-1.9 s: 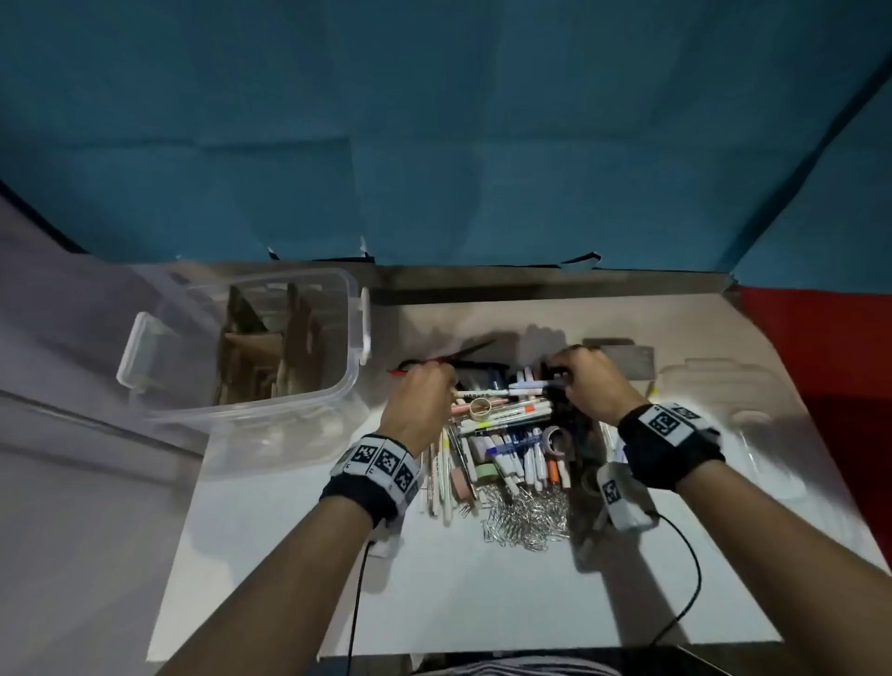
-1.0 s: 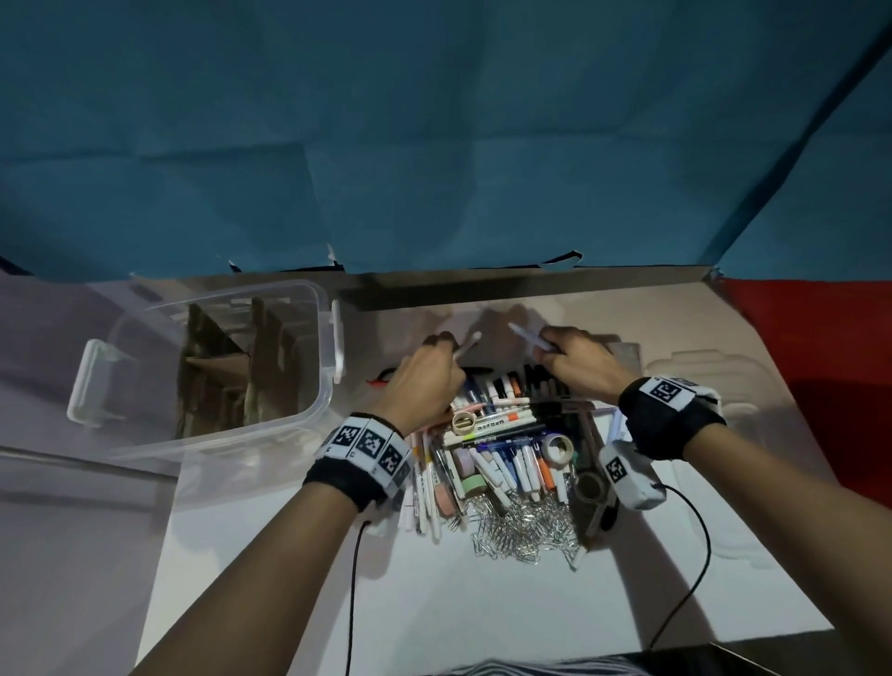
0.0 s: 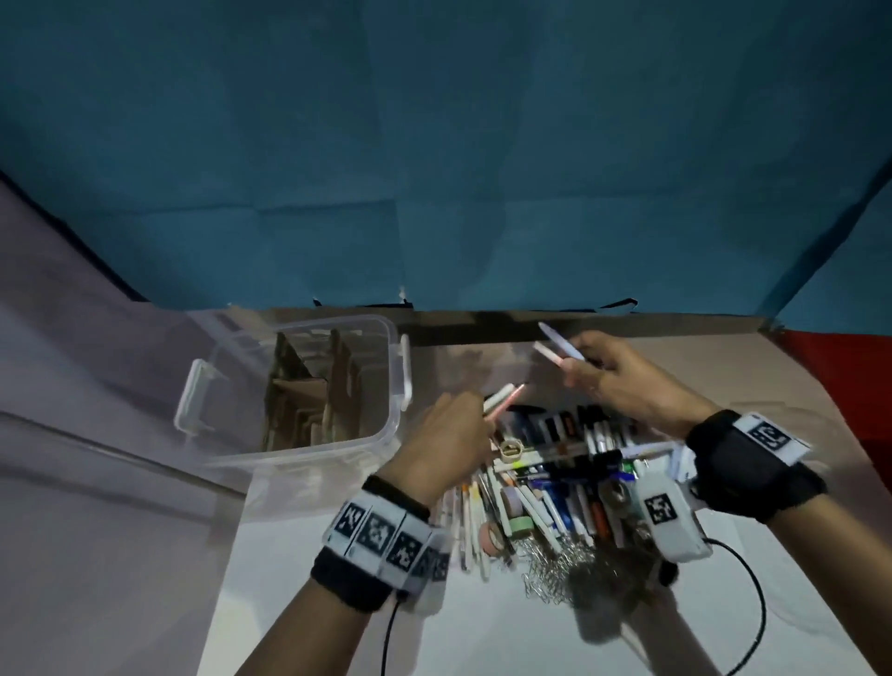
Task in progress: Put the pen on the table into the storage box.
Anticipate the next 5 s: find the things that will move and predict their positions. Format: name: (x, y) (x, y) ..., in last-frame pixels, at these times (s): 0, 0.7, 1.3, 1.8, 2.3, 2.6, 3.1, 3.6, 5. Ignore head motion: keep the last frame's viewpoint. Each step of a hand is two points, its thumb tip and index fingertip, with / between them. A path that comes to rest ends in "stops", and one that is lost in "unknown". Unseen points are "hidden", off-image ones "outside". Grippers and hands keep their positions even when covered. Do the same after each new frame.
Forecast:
lavender and pink pens: (562, 347) (240, 350) hidden hidden hidden hidden hidden hidden hidden
white and pink pens: (498, 403) (216, 390) hidden hidden hidden hidden hidden hidden hidden
bunch of black pens: hidden hidden hidden (513, 411) (501, 407) (502, 410) (520, 389) (589, 385) (518, 411)
left hand: (492, 418)/(492, 415) (217, 383)/(214, 363) (485, 405)/(495, 419) (467, 435)/(480, 442) (456, 464)/(472, 457) (514, 446)/(520, 423) (457, 456)/(475, 430) (557, 459)/(560, 441) (521, 498)/(540, 480)
right hand: (564, 362)/(562, 366) (220, 366)/(235, 369) (526, 345)/(532, 361) (561, 414)/(551, 423) (521, 410)/(514, 406) (517, 416)/(518, 410) (539, 400)/(529, 393) (590, 409)/(582, 399) (518, 430)/(526, 423)

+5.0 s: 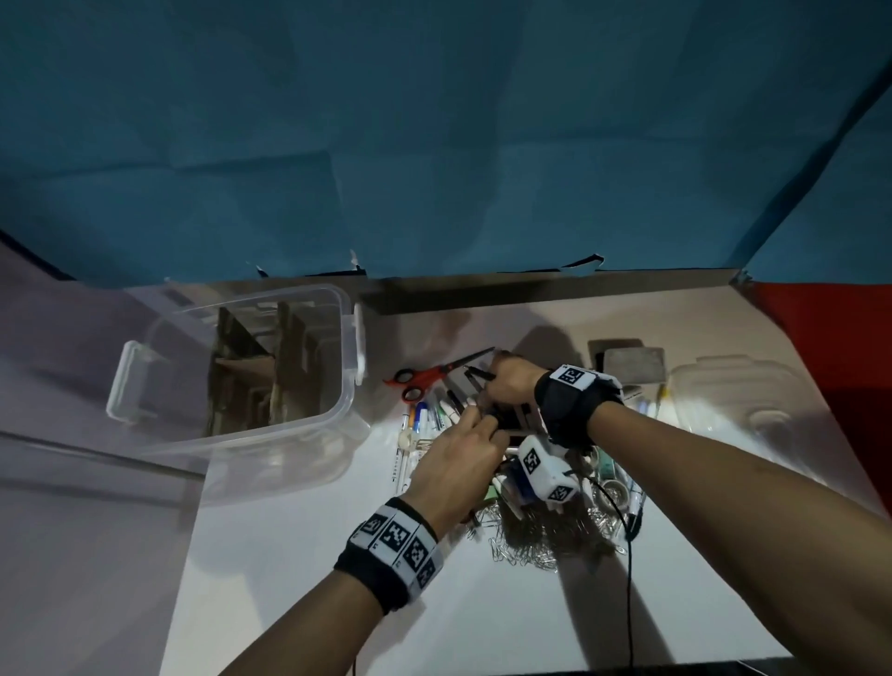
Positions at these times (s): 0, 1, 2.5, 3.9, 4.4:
bunch of black pens: (481, 376) (391, 332) hidden hidden hidden
white pen with yellow band: hidden hidden hidden (580, 410) (537, 465)
blue ballpoint pen: hidden hidden hidden (546, 458) (538, 411)
left hand: (484, 465)/(503, 445) (283, 426)/(288, 375) (467, 430)/(490, 411) (471, 409)/(477, 408) (536, 419)/(537, 405)
right hand: (482, 396)/(491, 387) (386, 328)/(399, 333) (500, 391)/(492, 377) (596, 419)/(597, 422) (574, 458)/(558, 450)

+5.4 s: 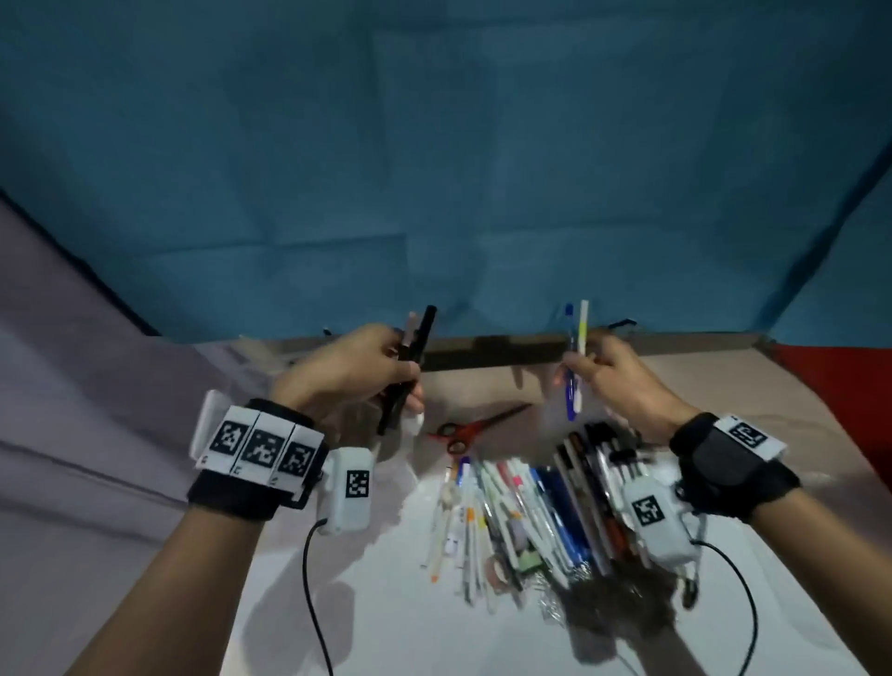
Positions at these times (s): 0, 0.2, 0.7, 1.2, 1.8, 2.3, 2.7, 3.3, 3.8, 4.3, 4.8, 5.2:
white pen with yellow band: (581, 348) (433, 361) (295, 376) (251, 393) hidden hidden hidden hidden hidden hidden hidden hidden
black and pale pens: (408, 365) (257, 370) (238, 406) (237, 439) (249, 459) (246, 457) (243, 456) (239, 453) (239, 453) (239, 453) hidden hidden
blue ballpoint pen: (570, 365) (425, 383) (290, 409) (308, 400) (329, 390) hidden hidden hidden (296, 376) (241, 390) hidden hidden
left hand: (414, 367)/(416, 374) (276, 365)/(274, 370) (248, 403)/(240, 388) (225, 412)/(225, 397) (264, 416)/(270, 418) (281, 414)/(284, 405) (263, 417)/(284, 415) (272, 402)/(280, 412) (253, 395)/(260, 392) (242, 406)/(247, 390) (440, 377)/(451, 377) (487, 477)/(495, 496)
right hand: (567, 352)/(566, 363) (419, 373)/(419, 371) (282, 390)/(290, 386) (229, 391)/(249, 399) (330, 367)/(327, 380) (325, 359)/(327, 357) (342, 396)/(347, 392) (333, 383)/(331, 384) (309, 341)/(319, 336) (230, 348)/(250, 347) (474, 398)/(482, 403) (613, 465)/(619, 481)

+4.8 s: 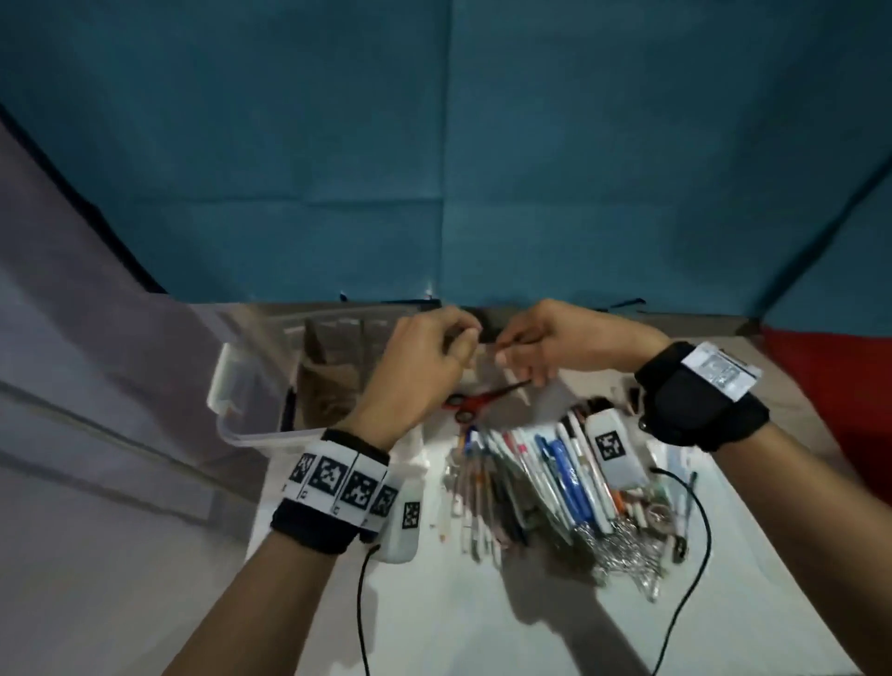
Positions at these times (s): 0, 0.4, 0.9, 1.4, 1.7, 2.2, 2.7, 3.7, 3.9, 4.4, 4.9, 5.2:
blue pen and orange-banded white pen: (548, 481) (548, 481) (543, 459) (531, 460) (526, 479) (551, 450) (554, 453) (553, 423) (509, 380) (282, 343) hidden hidden
bunch of slim white pens: hidden hidden hidden hidden hidden (477, 503) (465, 476) (481, 436) (472, 409) (251, 356) hidden hidden
left hand: (470, 333)/(478, 334) (495, 439)/(503, 456) (524, 472)/(510, 480) (500, 463)/(487, 457) (503, 473)/(497, 468) (491, 445)/(479, 437) (490, 468)/(489, 461) (506, 431)/(493, 434) (479, 387)/(489, 404) (266, 353)/(265, 348) (397, 323)/(406, 335) (482, 419)/(483, 439)
right hand: (498, 357)/(503, 363) (614, 428)/(619, 443) (558, 474)/(565, 467) (547, 480)/(550, 479) (538, 498)/(550, 496) (547, 457)/(547, 464) (550, 466)/(558, 475) (543, 432)/(534, 432) (495, 384)/(490, 389) (272, 353)/(270, 352) (421, 320)/(412, 328) (492, 403)/(492, 415)

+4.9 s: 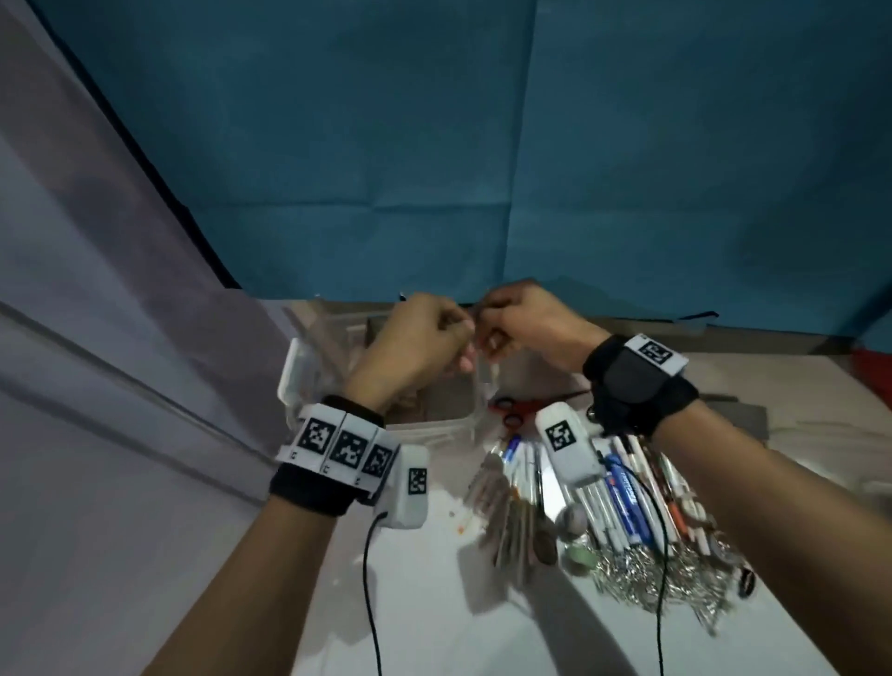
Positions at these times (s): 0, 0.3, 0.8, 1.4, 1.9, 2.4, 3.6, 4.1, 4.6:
bunch of white pens: hidden (513, 510) (513, 510) (513, 510) (508, 489) (512, 481) (304, 366) hidden hidden
grey and white pens: hidden hidden (531, 473) (525, 475) (527, 465) (531, 452) (398, 365) hidden hidden
left hand: (463, 329)/(472, 341) (542, 429)/(542, 449) (486, 479)/(495, 458) (466, 480)/(473, 455) (502, 493)/(486, 490) (508, 497)/(492, 483) (333, 389)/(335, 371) (341, 359)/(357, 365) (496, 475)/(503, 494)
right hand: (486, 326)/(477, 334) (552, 413)/(551, 425) (540, 471)/(541, 464) (534, 481)/(532, 471) (519, 478)/(534, 483) (533, 470)/(539, 470) (384, 370)/(388, 369) (403, 340)/(405, 347) (543, 445)/(542, 439)

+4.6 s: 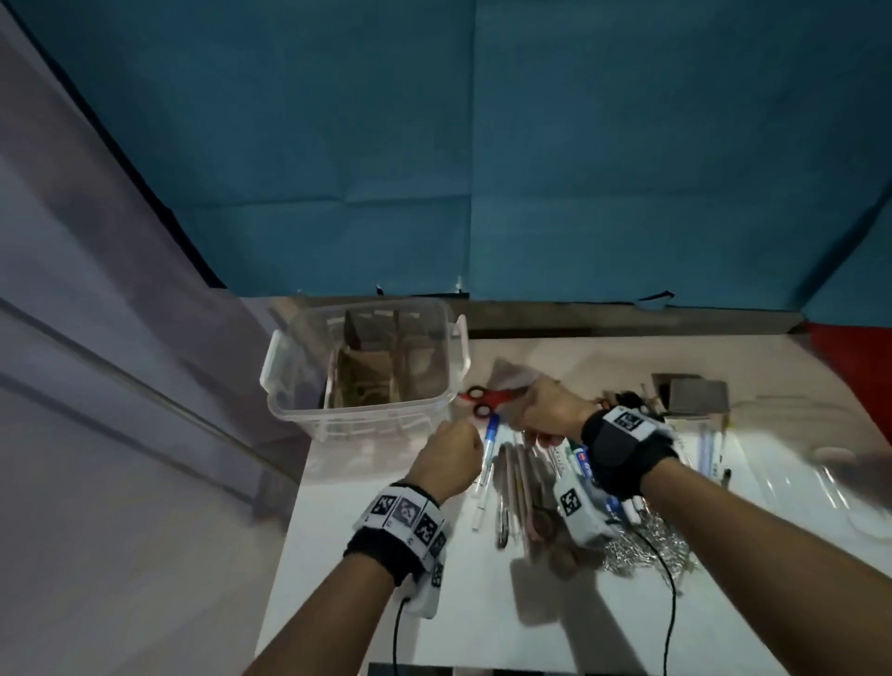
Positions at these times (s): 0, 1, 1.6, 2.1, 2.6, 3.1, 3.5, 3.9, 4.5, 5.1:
white marker with blue cap: (488, 446) (468, 459) (474, 476) (473, 467) (475, 398) (425, 350) (423, 377) stops
slim white pen: (482, 502) hidden hidden (482, 485) (483, 415) (431, 352) (433, 320) (288, 348) hidden hidden
white pen and dark clear pen: (507, 488) (524, 429) (493, 460) (511, 447) (525, 369) (460, 341) (461, 310) (333, 326) hidden hidden
left hand: (468, 450)/(474, 468) (472, 484)/(466, 466) (476, 498)/(466, 495) (489, 481)/(472, 484) (483, 423)/(488, 408) (432, 352)/(439, 346) (419, 305)/(422, 313) (306, 361)/(309, 348) (375, 318)/(383, 319) (497, 468)/(495, 474)
right hand: (512, 422)/(511, 416) (515, 410)/(520, 417) (489, 469)/(494, 460) (506, 461)/(511, 464) (511, 374)/(508, 384) (428, 338)/(427, 345) (436, 310)/(442, 316) (305, 329)/(312, 333) (391, 309)/(384, 316) (570, 444)/(570, 452)

